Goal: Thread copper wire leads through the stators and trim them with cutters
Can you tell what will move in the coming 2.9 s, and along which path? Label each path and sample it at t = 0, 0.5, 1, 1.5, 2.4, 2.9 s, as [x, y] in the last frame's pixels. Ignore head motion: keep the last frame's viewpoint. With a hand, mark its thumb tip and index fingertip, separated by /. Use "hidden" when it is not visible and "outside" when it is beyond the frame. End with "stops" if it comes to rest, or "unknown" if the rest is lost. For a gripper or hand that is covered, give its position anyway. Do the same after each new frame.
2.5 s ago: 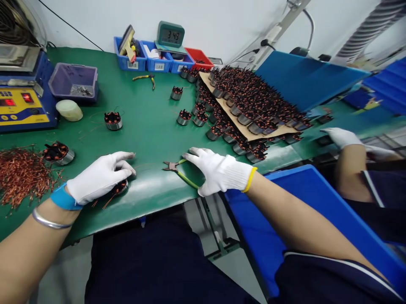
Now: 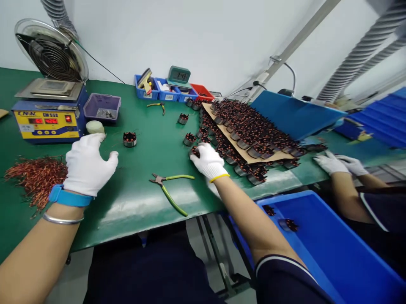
black stator with copper windings: [195, 153] [207, 149] stops
black stator with copper windings: [129, 139] [129, 139] [150, 176] [152, 180] [154, 178] [154, 181]
left hand: [115, 151]/[104, 134] [146, 146]/[122, 124] [165, 181]/[156, 151] [160, 160]/[157, 126] [158, 177]/[156, 170] [148, 164]/[145, 146]
right hand: [190, 156]/[194, 151] [157, 178]/[156, 158] [162, 186]/[162, 167] [155, 193]/[153, 168] [158, 192]/[160, 153] [155, 190]/[154, 160]

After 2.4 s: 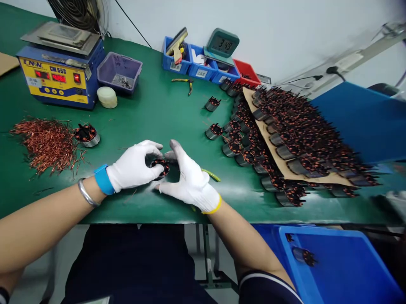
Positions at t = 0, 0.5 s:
left hand: [164, 169]/[163, 159] [154, 151]/[156, 127]
right hand: [160, 185]/[173, 140] [157, 181]/[164, 147]

